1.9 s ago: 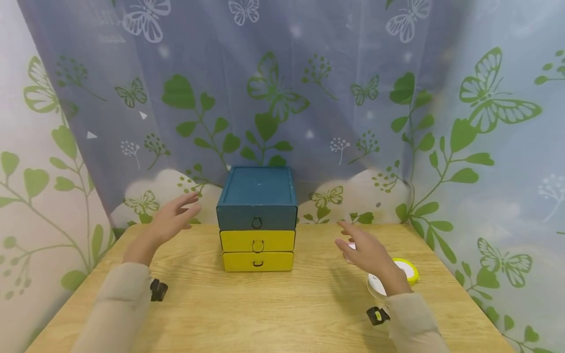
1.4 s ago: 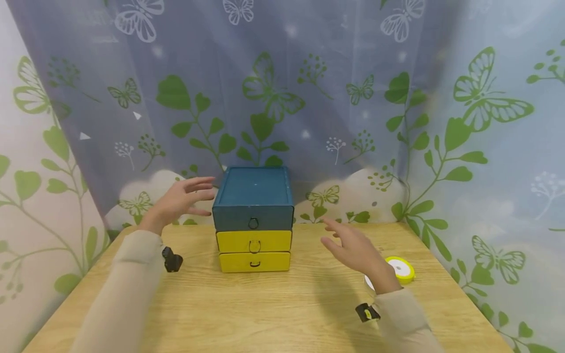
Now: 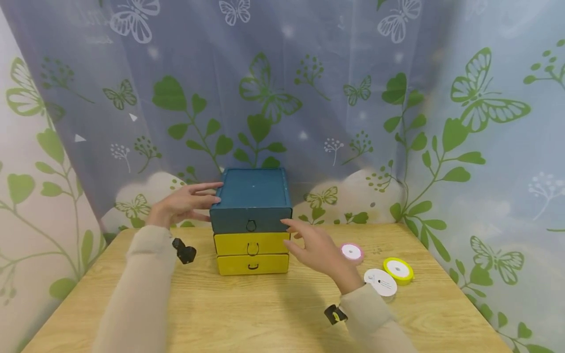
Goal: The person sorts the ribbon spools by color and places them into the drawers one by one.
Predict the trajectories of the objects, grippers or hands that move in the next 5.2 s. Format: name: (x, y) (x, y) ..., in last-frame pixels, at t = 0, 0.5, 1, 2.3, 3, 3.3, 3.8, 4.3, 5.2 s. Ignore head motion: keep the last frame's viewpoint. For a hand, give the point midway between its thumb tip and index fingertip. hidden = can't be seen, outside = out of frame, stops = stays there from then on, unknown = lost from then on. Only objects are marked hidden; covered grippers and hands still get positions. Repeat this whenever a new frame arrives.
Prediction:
blue drawer: (252, 220) (252, 220) (252, 220) (250, 223) (248, 235) (248, 242) (248, 248) (247, 252) (248, 253)
right hand: (282, 228) (260, 227) (251, 223) (255, 228) (256, 247) (257, 256) (255, 266) (255, 275) (258, 277)

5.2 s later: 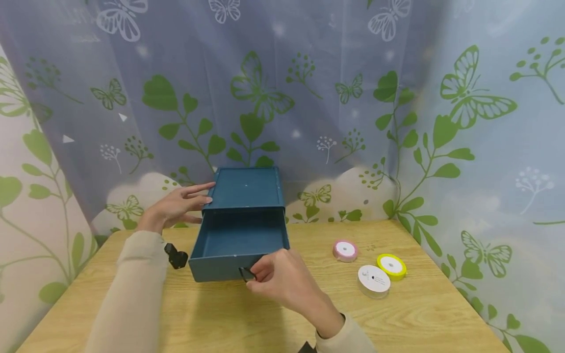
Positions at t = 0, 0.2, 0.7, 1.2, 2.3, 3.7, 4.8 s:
white ribbon spool: (373, 281) (373, 281) (373, 281) (373, 281) (372, 281) (355, 266) (328, 258)
right hand: (251, 276) (253, 275) (303, 250) (333, 242) (359, 270) (346, 263) (319, 256)

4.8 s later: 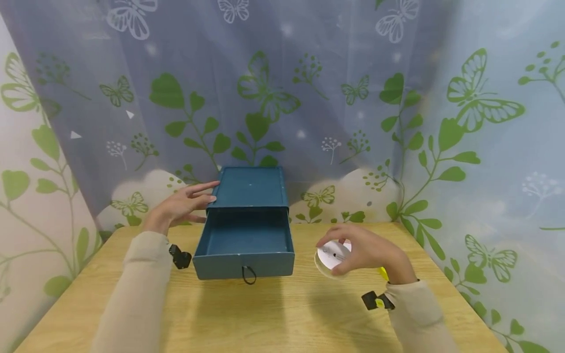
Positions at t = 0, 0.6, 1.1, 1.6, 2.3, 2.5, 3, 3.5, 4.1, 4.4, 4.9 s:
white ribbon spool: (333, 258) (325, 246) (314, 228) (289, 221) (271, 223) (271, 223) (263, 222) (252, 226) (249, 238) stops
right hand: (323, 257) (314, 244) (303, 228) (280, 222) (261, 223) (262, 223) (256, 223) (244, 227) (241, 238) (243, 240) (248, 229)

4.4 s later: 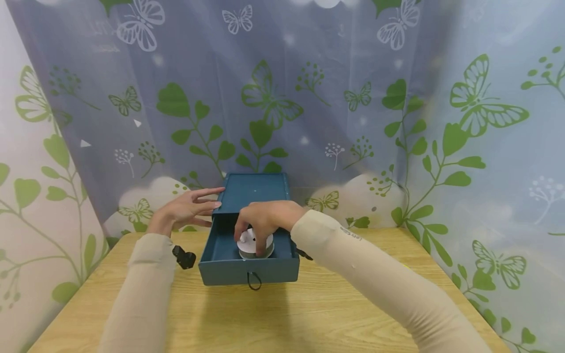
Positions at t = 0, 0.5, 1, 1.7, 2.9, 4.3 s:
right hand: (247, 245) (252, 234) (251, 245) (259, 281) (252, 285) (251, 279)

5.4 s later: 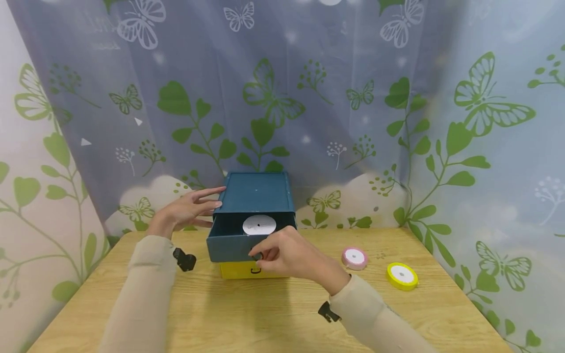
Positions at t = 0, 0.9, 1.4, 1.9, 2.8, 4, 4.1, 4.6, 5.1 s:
blue drawer: (252, 243) (253, 237) (253, 235) (253, 233) (254, 229) stops
right hand: (256, 255) (259, 245) (260, 241) (260, 239) (261, 234) (261, 231) stops

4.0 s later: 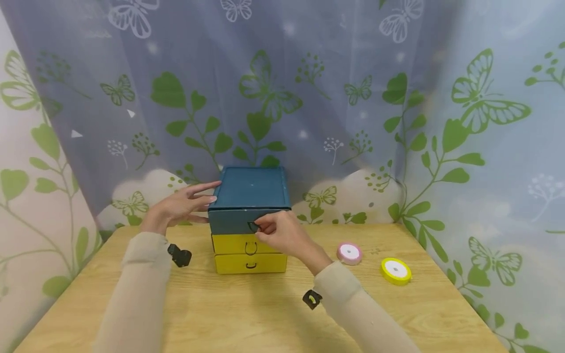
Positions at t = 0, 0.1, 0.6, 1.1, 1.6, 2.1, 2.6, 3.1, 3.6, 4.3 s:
right hand: (256, 227) (257, 227) (256, 226) (256, 225) (258, 229) (257, 242) (254, 246) stops

